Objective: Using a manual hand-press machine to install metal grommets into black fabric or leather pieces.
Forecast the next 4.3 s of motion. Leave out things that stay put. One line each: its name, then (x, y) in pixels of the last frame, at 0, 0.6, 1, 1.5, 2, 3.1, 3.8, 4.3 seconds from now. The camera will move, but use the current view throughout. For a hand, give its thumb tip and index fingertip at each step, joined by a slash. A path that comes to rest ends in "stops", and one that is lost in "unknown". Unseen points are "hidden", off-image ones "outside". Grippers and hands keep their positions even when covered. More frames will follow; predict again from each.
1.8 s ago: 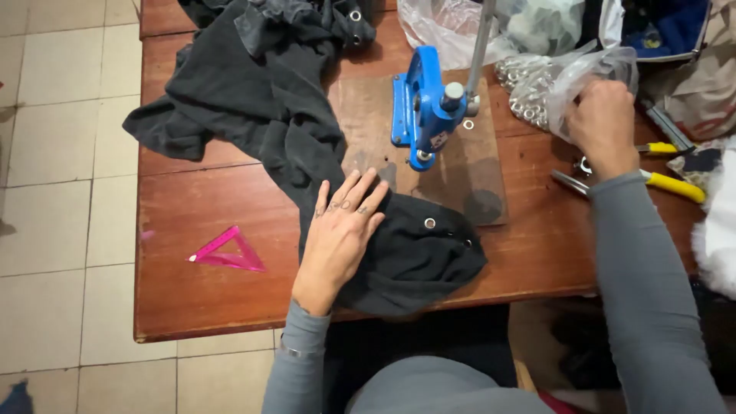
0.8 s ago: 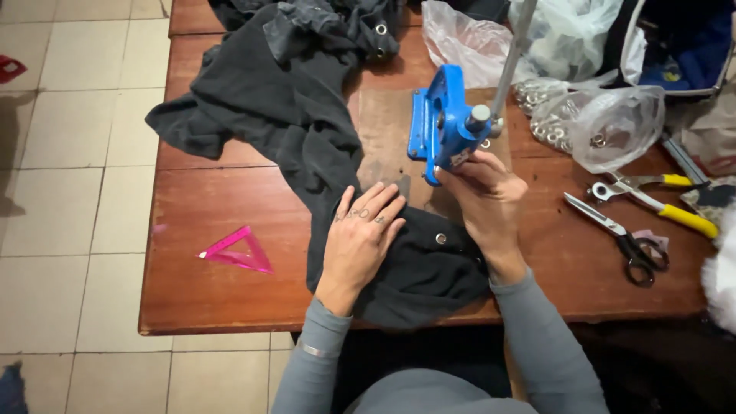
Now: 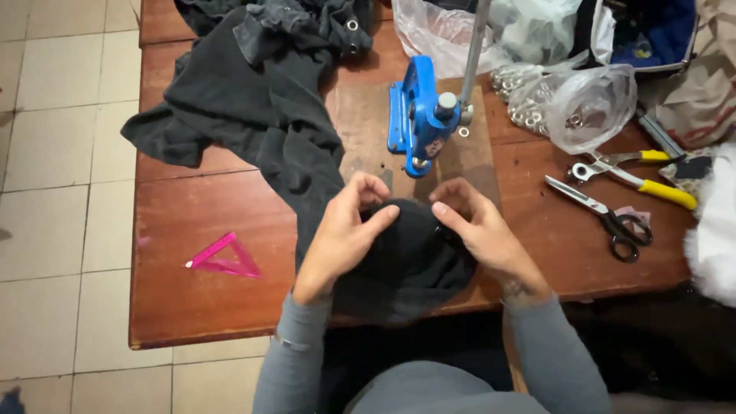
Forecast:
thin silver washer ring: (463, 131) (463, 131) (463, 131) (463, 131) (463, 131) hidden (420, 164) hidden
left hand: (396, 211)/(385, 198) (409, 186)/(402, 185) (399, 150)/(391, 150) (406, 160)/(410, 141) (422, 172)/(416, 149) (420, 176)/(414, 155) stops
right hand: (435, 209)/(433, 204) (442, 176)/(439, 180) (433, 140)/(426, 134) (429, 145)/(428, 137) (435, 146)/(436, 139) (450, 162)/(453, 152) (427, 164)/(425, 150) (419, 169)/(425, 154)

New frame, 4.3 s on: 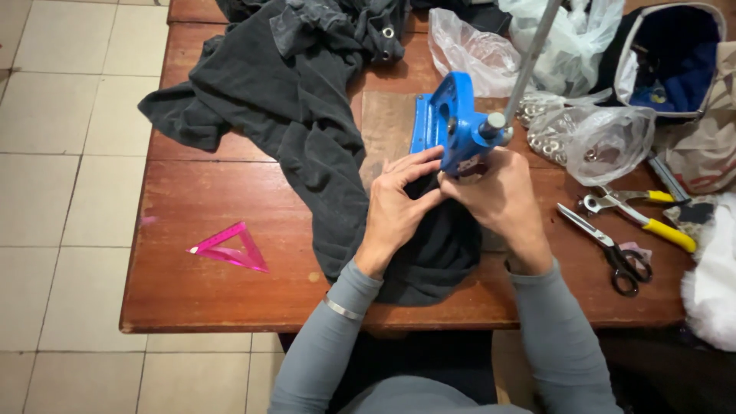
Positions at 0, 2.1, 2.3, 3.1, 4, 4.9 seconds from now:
black fabric garment: (324, 173) (332, 174) (336, 178) (337, 174) (345, 172) (357, 191)
metal lever of blue hand press: (530, 60) hidden (590, 80) stops
silver metal grommet: (451, 178) (451, 178) (451, 178) (451, 178) (461, 222) (574, 342)
left hand: (445, 191)/(442, 165) (451, 197)/(443, 169) (458, 200)/(445, 154) (451, 196)/(451, 167) (427, 192)/(437, 186) (356, 270)/(364, 240)

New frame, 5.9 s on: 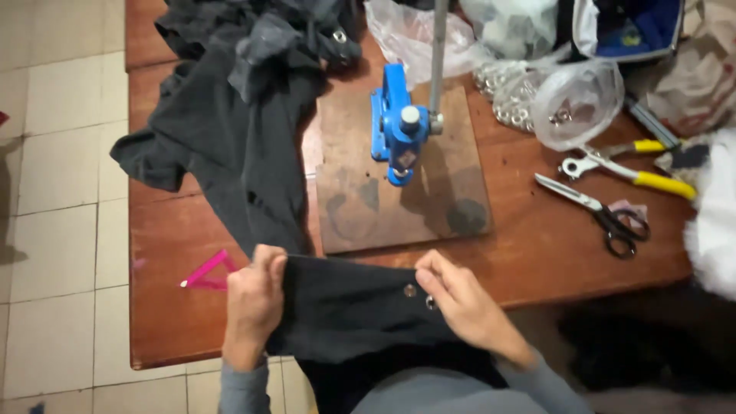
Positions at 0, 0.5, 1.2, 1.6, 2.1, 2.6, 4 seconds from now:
silver metal grommet: (431, 302) (459, 217) (412, 205) stops
left hand: (289, 249)/(289, 250) (314, 215)/(305, 220) (352, 235)/(372, 207) (350, 252)/(357, 229) (364, 209)/(360, 193) (373, 198)/(367, 177) (377, 167)/(375, 163)
right hand: (422, 271)/(420, 276) (445, 194)/(454, 196) (512, 156)/(513, 141) (543, 107)/(552, 99) (404, 166)/(407, 154) (407, 175)/(414, 160) (407, 162)/(417, 148)

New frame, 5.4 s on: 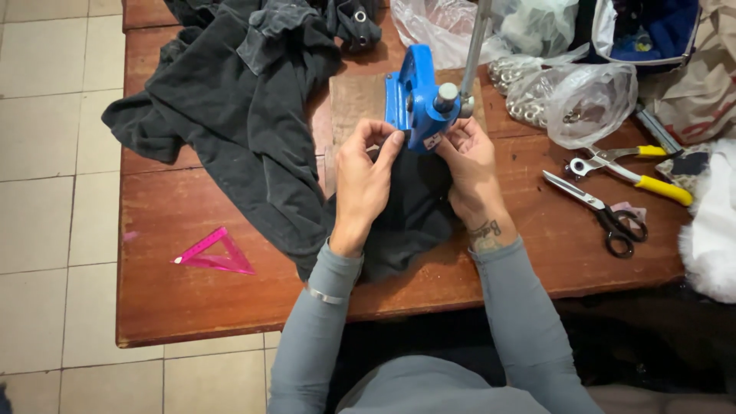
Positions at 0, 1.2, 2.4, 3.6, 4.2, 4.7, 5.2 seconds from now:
left hand: (400, 133)/(394, 133) (421, 162)/(412, 140) (417, 165)/(407, 135) (416, 167)/(404, 136) (411, 169)/(401, 136) stops
right hand: (432, 135)/(444, 125) (430, 136)/(450, 131) (470, 97)/(486, 83) (435, 144)/(442, 132) (418, 158)/(424, 152) (411, 157)/(422, 146) (412, 160)/(420, 140)

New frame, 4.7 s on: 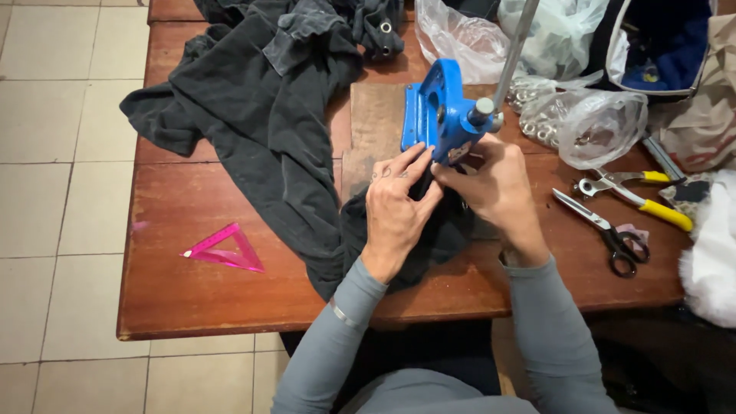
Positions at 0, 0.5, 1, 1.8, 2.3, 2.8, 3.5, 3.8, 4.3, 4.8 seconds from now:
black fabric garment: (299, 184) (301, 184) (301, 191) (294, 186) (295, 194) (311, 202) (308, 198) (306, 204) (309, 196) (306, 190)
metal lever of blue hand press: (514, 55) (514, 55) (514, 55) (522, 222) (545, 167) (608, 15) (606, 47) stops
silver metal grommet: (464, 191) (464, 191) (464, 191) (464, 191) (464, 191) (464, 191) hidden hidden hidden (451, 206)
silver metal grommet: hidden hidden (440, 170) (440, 170) (440, 170) (440, 170) (442, 171) (442, 171) (443, 171) (433, 200)
left hand: (437, 180)/(430, 149) (436, 181)/(430, 150) (441, 179)/(432, 150) (442, 183)/(432, 151) (441, 188)/(428, 160) (448, 192)/(438, 163) (437, 190)/(431, 154) (441, 189)/(426, 155) (432, 187)/(420, 159) (424, 199)/(428, 183)
right hand: (437, 168)/(448, 157) (438, 170)/(446, 151) (538, 76)/(542, 28) (451, 332)/(457, 320) unknown

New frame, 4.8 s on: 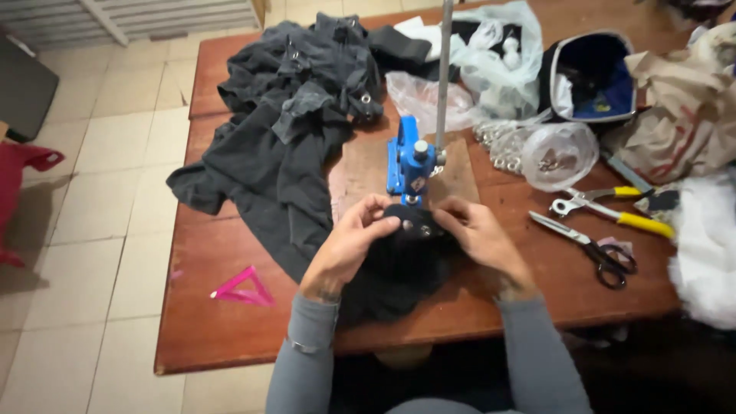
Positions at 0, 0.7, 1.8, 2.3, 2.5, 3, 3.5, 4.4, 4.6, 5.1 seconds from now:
silver metal grommet: (425, 230) (515, 327) (469, 251) (458, 246) (458, 246) (458, 246) (458, 246) hidden hidden hidden
silver metal grommet: (407, 224) (540, 341) hidden (477, 249) (477, 249) (477, 249) (477, 249) hidden hidden hidden
left hand: (394, 220)/(396, 208) (351, 285)/(363, 272) (372, 235)/(354, 226) (399, 263)/(406, 232) (393, 257)/(395, 223) (380, 275)/(377, 237) (395, 276)/(407, 252) (395, 233)/(387, 225) (402, 229)/(400, 220) (400, 209)/(396, 207)
right hand: (438, 212)/(433, 208) (542, 300)/(532, 303) (486, 232)/(498, 225) (497, 233)/(498, 215) (549, 169)/(546, 161) (536, 160)/(545, 155) (444, 211)/(447, 196) (432, 227)/(436, 222) (425, 227)/(420, 225) (429, 203)/(428, 208)

